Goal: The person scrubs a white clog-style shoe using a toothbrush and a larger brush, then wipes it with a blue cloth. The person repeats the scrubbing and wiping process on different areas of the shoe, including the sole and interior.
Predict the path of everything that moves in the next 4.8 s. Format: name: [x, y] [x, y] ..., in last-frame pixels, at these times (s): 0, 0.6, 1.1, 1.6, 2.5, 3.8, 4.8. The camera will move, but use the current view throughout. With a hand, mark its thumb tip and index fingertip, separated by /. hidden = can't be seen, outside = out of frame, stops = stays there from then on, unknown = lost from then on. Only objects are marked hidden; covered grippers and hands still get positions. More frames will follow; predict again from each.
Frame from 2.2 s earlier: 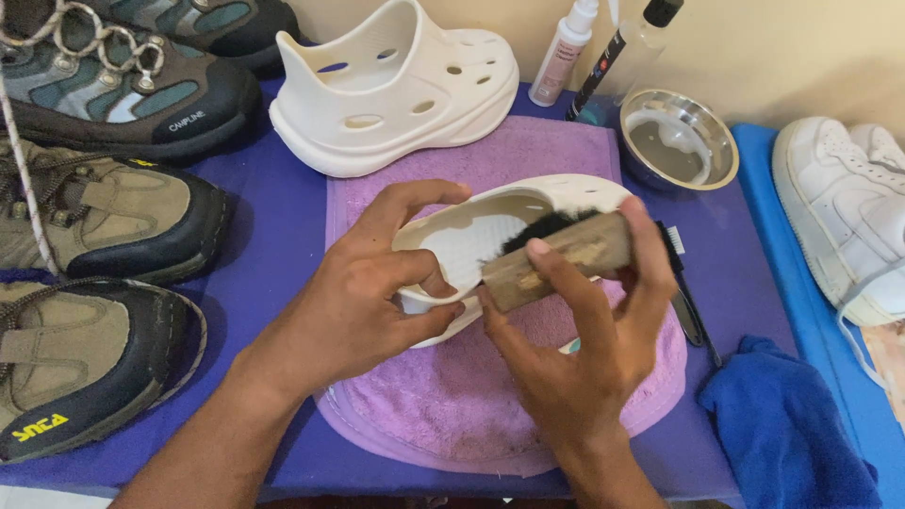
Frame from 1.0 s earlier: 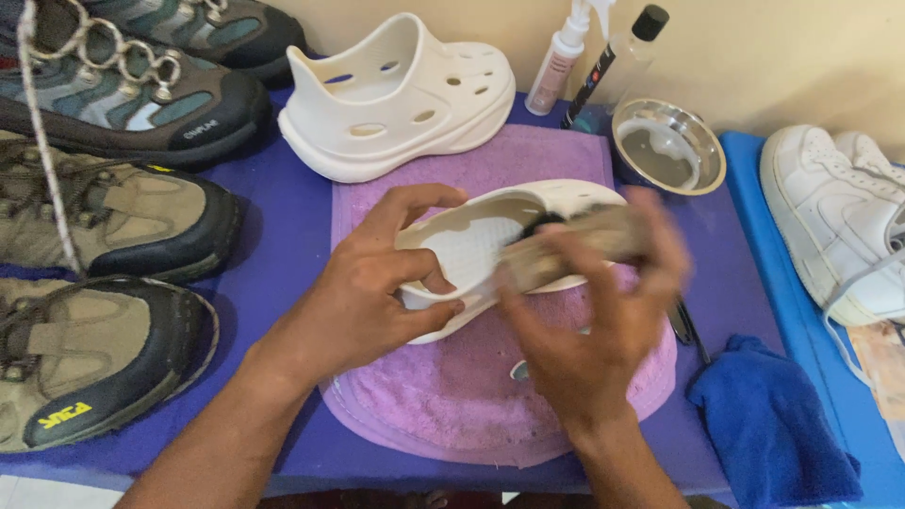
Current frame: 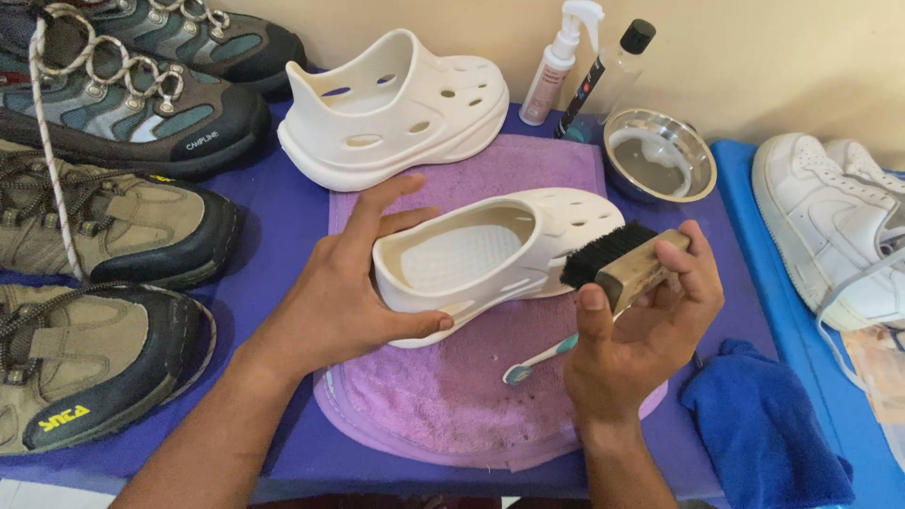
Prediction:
white clog shoe: [502, 254] [519, 228] [516, 227] [521, 237] [508, 241] [515, 247] [493, 202]
wooden brush with black bristles: [625, 266] [511, 293] [495, 277] [553, 275] [782, 324] [764, 332] [764, 332]
blue cloth: [764, 427] [764, 427] [764, 427] [764, 427] [764, 427] [725, 395] [477, 303]
left hand: [446, 330]/[423, 185] [454, 301]/[424, 263] [464, 310]/[423, 266] [484, 316]/[427, 261] [441, 274]/[404, 190] [413, 226]/[381, 227] [392, 200]/[365, 215]
right hand: [593, 291]/[667, 251] [448, 340]/[532, 265] [442, 303]/[483, 263] [507, 294]/[558, 267] [738, 324]/[816, 295] [730, 394]/[766, 375] [479, 348]/[471, 308]

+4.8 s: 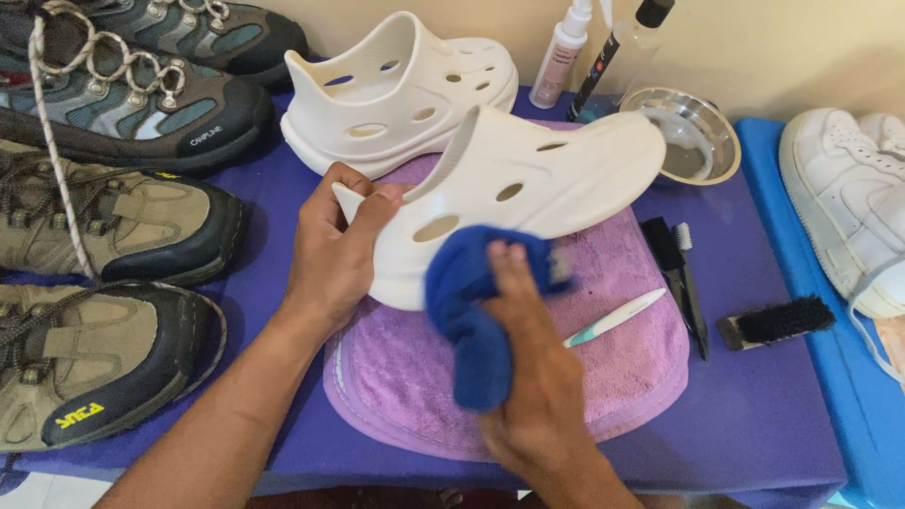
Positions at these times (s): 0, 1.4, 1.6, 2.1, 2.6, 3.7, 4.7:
white clog shoe: [502, 191] [530, 227] [528, 233] [505, 252] [517, 252] [531, 230] [515, 264]
blue cloth: [484, 297] [461, 360] [547, 355] [600, 228] [603, 259] [733, 421] [733, 425]
left hand: [398, 192]/[371, 208] [368, 187]/[428, 201] [360, 183]/[422, 210] [370, 193]/[413, 216] [369, 187]/[423, 191] [364, 204]/[402, 237] [460, 239]/[458, 239]
right hand: [489, 342]/[481, 301] [416, 400]/[405, 370] [553, 326]/[534, 321] [535, 243]/[573, 168] [562, 286]/[585, 224] [747, 391]/[760, 348] [538, 345]/[560, 273]

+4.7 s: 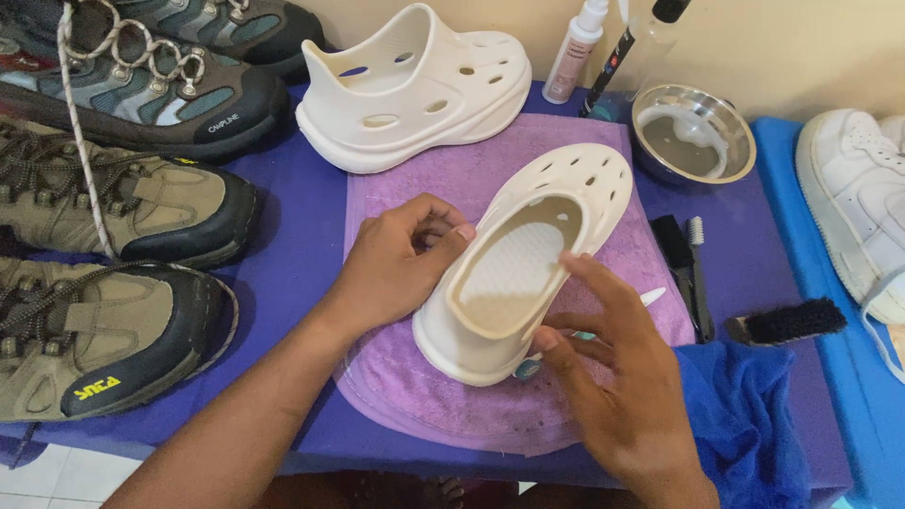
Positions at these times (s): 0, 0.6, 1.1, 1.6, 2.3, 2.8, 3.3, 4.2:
white clog shoe: [523, 257] [525, 258] [530, 262] [551, 237] [542, 219] [536, 225] [539, 193] [510, 170]
blue cloth: [738, 421] [705, 398] [760, 429] [530, 364] [521, 346] [774, 405] [682, 397] [692, 410]
left hand: [469, 231]/[467, 232] [446, 213]/[448, 224] [503, 274]/[506, 191] [534, 216]/[531, 180] [504, 200]/[539, 225] [508, 205]/[533, 181] [487, 175]/[506, 136] [312, 101]/[443, 67]
right hand: [544, 337]/[568, 267] [644, 398]/[785, 362] [786, 407]/[819, 387] [534, 406]/[511, 366] [455, 411]/[456, 400] [749, 364]/[742, 356] [670, 395]/[715, 352] [644, 269]/[665, 242]

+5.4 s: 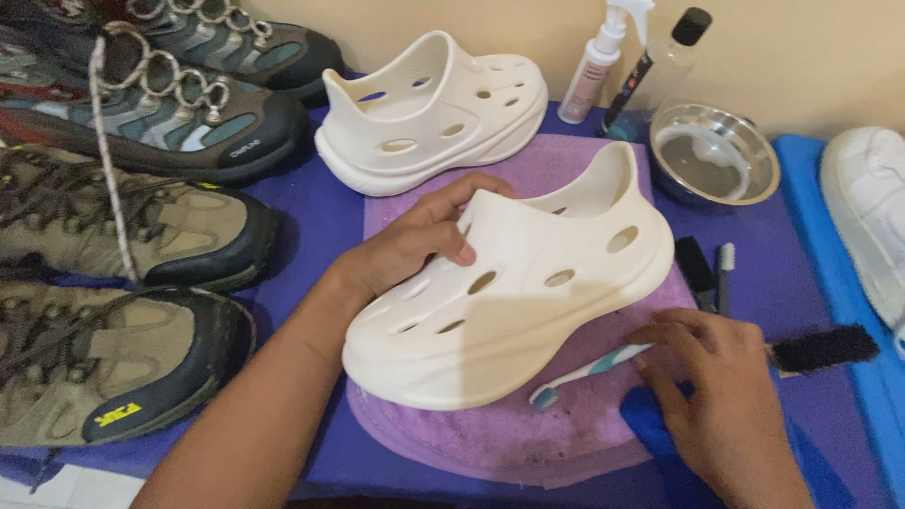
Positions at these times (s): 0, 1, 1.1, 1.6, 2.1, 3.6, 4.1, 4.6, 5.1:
white clog shoe: [509, 290] [503, 284] [502, 283] [503, 286] [502, 289] [503, 280] [506, 283] [501, 287] [517, 270]
white and teal toothbrush: [608, 363] [758, 197] [754, 204] [751, 210] [739, 223] [673, 210] [650, 229] [634, 250] [601, 268]
left hand: [469, 261]/[510, 198] [468, 255]/[503, 202] [467, 256]/[503, 201] [470, 258]/[503, 208] [494, 254]/[503, 212] [500, 273]/[502, 196] [513, 268]/[516, 200] [506, 210]/[518, 205] [519, 197]/[513, 208]
right hand: [642, 362]/[629, 338] [795, 220]/[782, 191] [784, 229]/[774, 200] [758, 242]/[772, 237] [730, 250]/[753, 251] [640, 202]/[687, 215] [598, 232]/[659, 224] [580, 254]/[645, 240] [531, 292]/[611, 255]

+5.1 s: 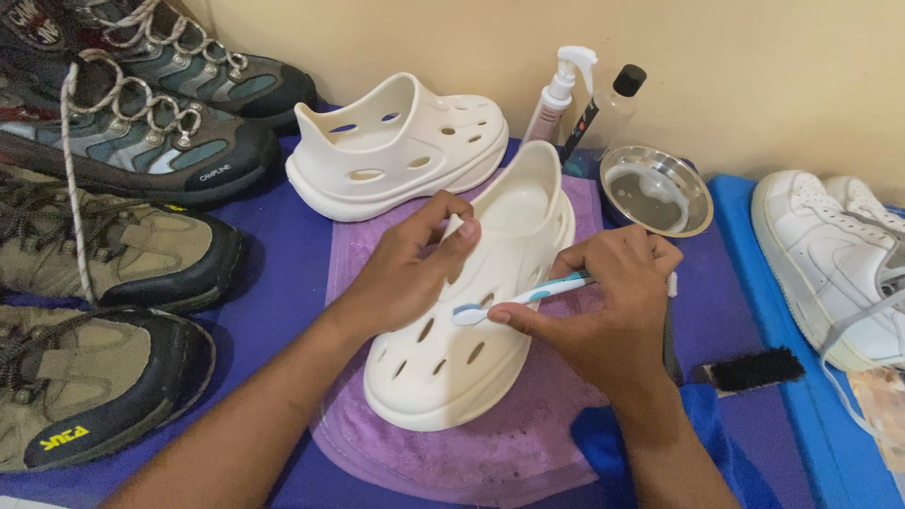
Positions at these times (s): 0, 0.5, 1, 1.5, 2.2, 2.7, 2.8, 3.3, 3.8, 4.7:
white clog shoe: [474, 294] [470, 290] [473, 284] [463, 268] [468, 265] [465, 271] [464, 270] [436, 289] [439, 293] [442, 306]
white and teal toothbrush: [544, 293] [558, 282] [541, 291] [537, 318] [550, 331] [595, 277] [616, 260] [602, 281] [633, 264] [619, 259]
left hand: [475, 226]/[471, 236] [463, 216]/[458, 232] [479, 232]/[464, 231] [448, 211]/[427, 206] [476, 225]/[435, 217] [424, 235]/[411, 213] [426, 237]/[410, 213] [410, 236]/[410, 230] [422, 237]/[426, 230] [435, 258]/[476, 219]
right hand: [487, 315]/[560, 280] [516, 295]/[582, 274] [492, 311]/[562, 283] [505, 343]/[549, 315] [507, 358]/[563, 322] [563, 276]/[612, 276] [592, 252]/[634, 259] [576, 286]/[615, 282] [605, 259]/[639, 266] [589, 249]/[625, 258]

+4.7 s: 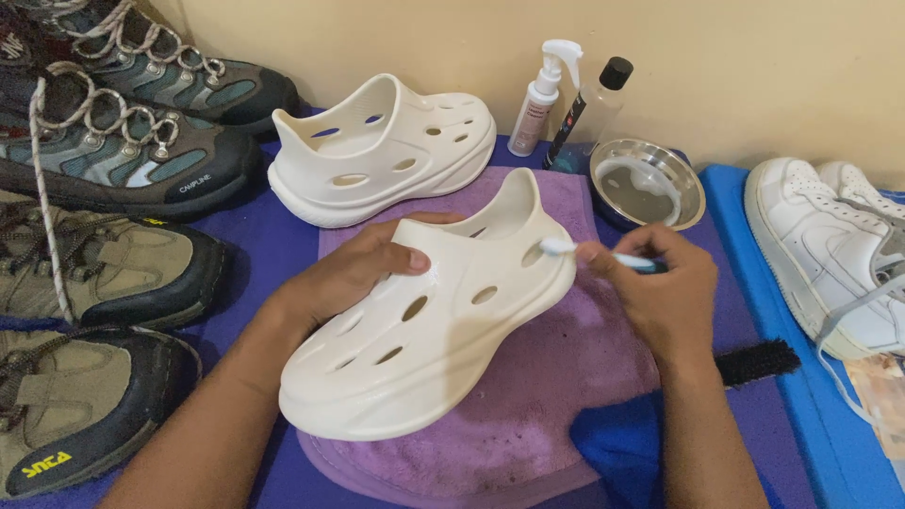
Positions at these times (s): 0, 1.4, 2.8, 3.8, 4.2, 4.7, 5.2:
white clog shoe: [431, 311] [440, 344] [455, 352] stops
blue cloth: [629, 448] [629, 448] [629, 448] [629, 448] [629, 448] [629, 448] [650, 459]
white and teal toothbrush: [611, 257] [609, 244] [587, 237] [593, 252] [658, 231] [588, 285] [597, 329]
left hand: [422, 264]/[464, 221] [496, 326]/[476, 273] [507, 321]/[489, 285] [506, 322]/[487, 288] [508, 351]/[487, 290] [498, 340]/[464, 288] [501, 353]/[474, 296]
right hand: [580, 248]/[617, 256] [595, 237]/[636, 235] [564, 232]/[616, 235] [574, 249]/[627, 248] [650, 208]/[706, 229] [598, 275]/[612, 267] [637, 486]/[641, 418]

